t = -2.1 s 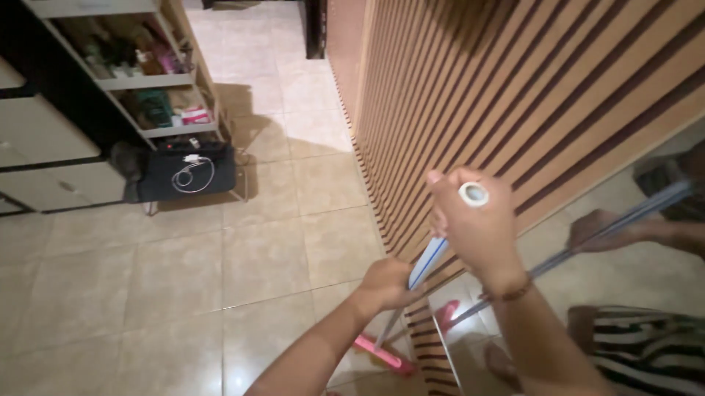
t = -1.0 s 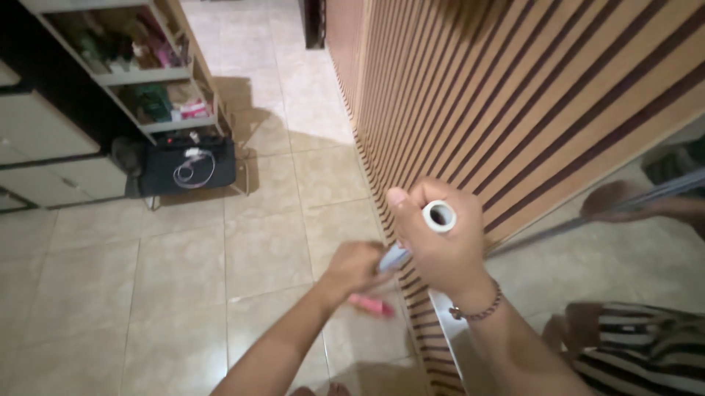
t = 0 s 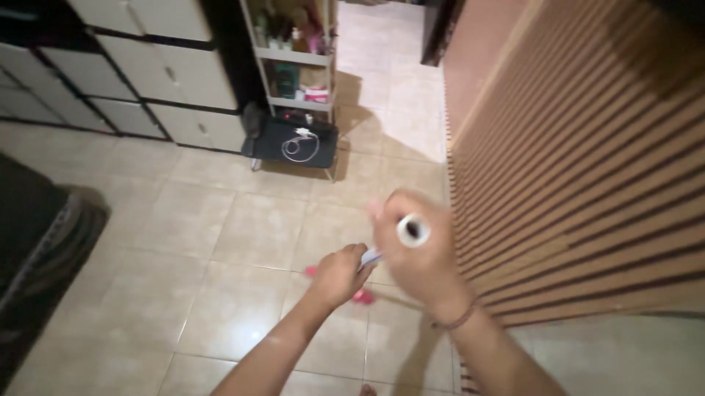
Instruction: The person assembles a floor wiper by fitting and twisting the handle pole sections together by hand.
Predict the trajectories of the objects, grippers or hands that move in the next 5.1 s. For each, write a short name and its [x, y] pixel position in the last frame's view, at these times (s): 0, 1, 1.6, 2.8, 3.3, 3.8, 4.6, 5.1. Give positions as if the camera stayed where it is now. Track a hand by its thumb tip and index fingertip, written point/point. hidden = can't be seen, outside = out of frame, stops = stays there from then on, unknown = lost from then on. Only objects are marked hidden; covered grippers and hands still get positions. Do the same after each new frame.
long-handled floor wiper with pink head: [367, 259] [210, 327] [78, 340] [232, 340] [244, 395] outside outside outside
left hand: [371, 264]/[363, 260] [251, 310]/[248, 302] [138, 330]/[138, 319] [251, 338]/[247, 332] [283, 341]/[274, 326] outside outside outside
right hand: [377, 212]/[390, 238] [139, 321]/[156, 348] [6, 309]/[23, 309] [239, 294]/[257, 312] outside outside outside outside

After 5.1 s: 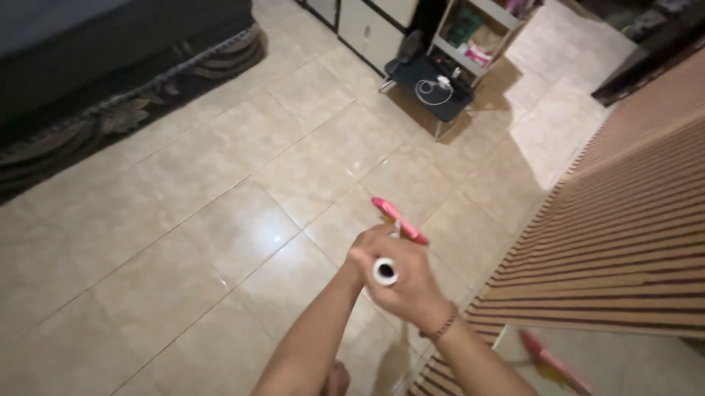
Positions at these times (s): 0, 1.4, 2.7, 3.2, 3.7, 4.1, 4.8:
long-handled floor wiper with pink head: [395, 231] [611, 312] [217, 315] outside outside outside outside
left hand: [403, 246]/[406, 239] [582, 322]/[567, 304] [259, 297]/[248, 292] [122, 356]/[114, 344] outside outside outside
right hand: [351, 254]/[358, 254] outside [142, 295]/[168, 332] outside outside unknown

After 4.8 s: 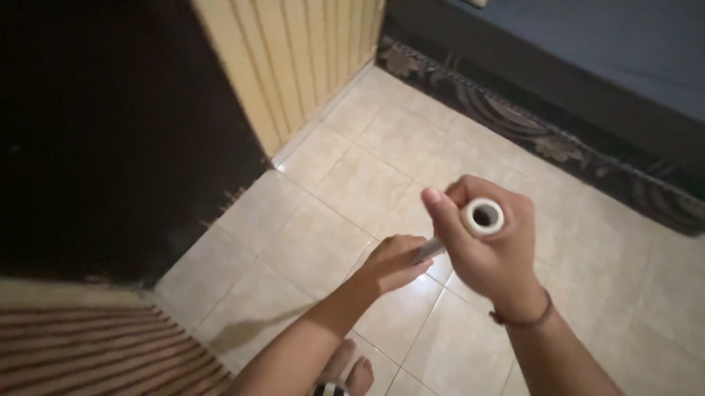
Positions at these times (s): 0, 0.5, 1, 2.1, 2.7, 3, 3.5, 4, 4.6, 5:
long-handled floor wiper with pink head: [428, 250] [318, 204] [362, 231] [402, 271] [317, 221] [409, 246] [408, 230] [352, 256] [308, 299] [366, 304]
left hand: [430, 262]/[426, 256] [321, 203]/[319, 204] [380, 236]/[377, 236] [426, 268]/[425, 252] [319, 219]/[316, 218] [408, 246]/[402, 251] [402, 226]/[408, 216] [356, 254]/[350, 241] [305, 293]/[306, 282] [362, 301]/[354, 293]
right hand: [428, 192]/[440, 222] [317, 195]/[324, 211] [322, 164]/[346, 200] [347, 193]/[368, 219] [313, 217]/[319, 238] [413, 198]/[429, 240] [435, 186]/[447, 222] [355, 226]/[369, 246] [322, 313]/[331, 330] [365, 309]/[396, 332]

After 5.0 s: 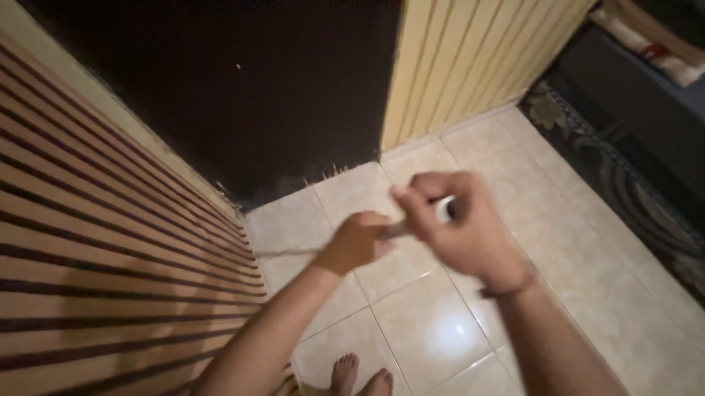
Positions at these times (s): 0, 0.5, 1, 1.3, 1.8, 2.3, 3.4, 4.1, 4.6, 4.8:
long-handled floor wiper with pink head: [397, 230] [515, 237] [413, 162] [454, 124] [456, 69] [440, 90] [453, 151] [461, 113] [404, 78] [431, 76]
left hand: [391, 245]/[385, 236] [508, 255]/[504, 246] [409, 170]/[407, 166] [446, 168]/[440, 157] [448, 111]/[455, 113] [436, 113]/[435, 113] [444, 170]/[447, 163] [468, 158]/[472, 156] [404, 101]/[406, 98] [425, 106]/[426, 105]
right hand: [400, 194]/[420, 229] [539, 164]/[546, 200] [420, 141]/[426, 163] [469, 34]/[468, 75] outside/[468, 7] [447, 55]/[444, 76] [481, 121]/[459, 140] [468, 23]/[464, 55] [404, 44]/[401, 63] [442, 26]/[429, 46]

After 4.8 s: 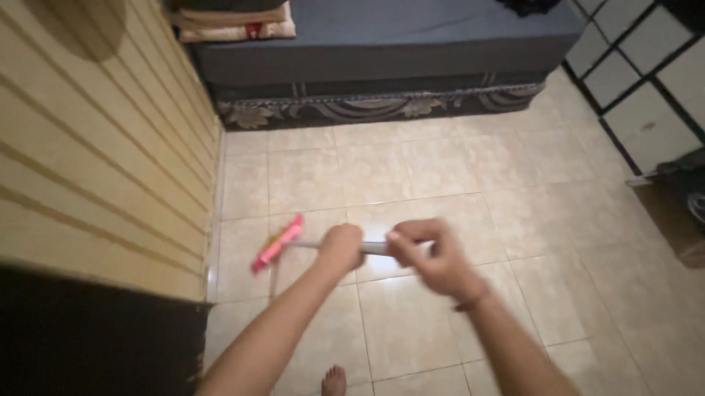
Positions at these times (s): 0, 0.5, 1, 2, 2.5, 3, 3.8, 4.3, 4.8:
long-handled floor wiper with pink head: [369, 247] [426, 249] [450, 232] [465, 139] [436, 130] [470, 116] [523, 216] [585, 274] [568, 210]
left hand: [356, 252]/[353, 249] [463, 252]/[459, 248] [431, 236]/[426, 234] [446, 167]/[441, 163] [422, 158]/[427, 159] [465, 159]/[465, 153] [514, 241]/[513, 241] [550, 299]/[551, 289] [549, 239]/[554, 237]
right hand: [393, 238]/[400, 263] [389, 233]/[405, 249] [516, 195]/[505, 230] [547, 71]/[532, 106] [462, 68]/[462, 100] [505, 41]/[497, 64] [515, 183]/[521, 210] outside/[695, 252] [637, 169]/[621, 189]

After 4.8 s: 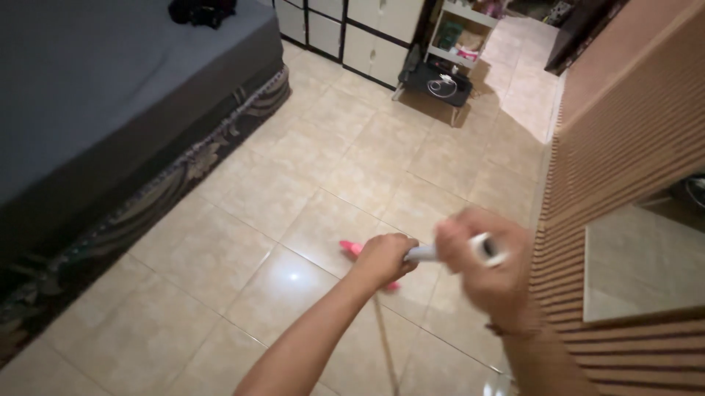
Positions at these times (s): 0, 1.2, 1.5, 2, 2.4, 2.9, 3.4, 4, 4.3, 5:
long-handled floor wiper with pink head: [415, 253] [268, 138] [300, 129] [380, 110] [365, 64] [334, 67] [420, 90] [469, 199] [468, 207] [529, 265]
left hand: [414, 261]/[415, 254] [296, 161]/[297, 160] [312, 165]/[306, 160] [388, 140]/[389, 137] [365, 102]/[366, 96] [334, 101]/[332, 97] [421, 119]/[428, 115] [452, 244]/[457, 247] [456, 235]/[460, 233] [499, 302]/[506, 300]
right hand: [448, 227]/[451, 255] [237, 97]/[243, 111] [320, 50]/[321, 70] [378, 58]/[379, 72] outside/[410, 11] [365, 8]/[360, 26] [411, 62]/[411, 66] [550, 134]/[537, 147] [499, 180]/[486, 195] [615, 212]/[600, 243]

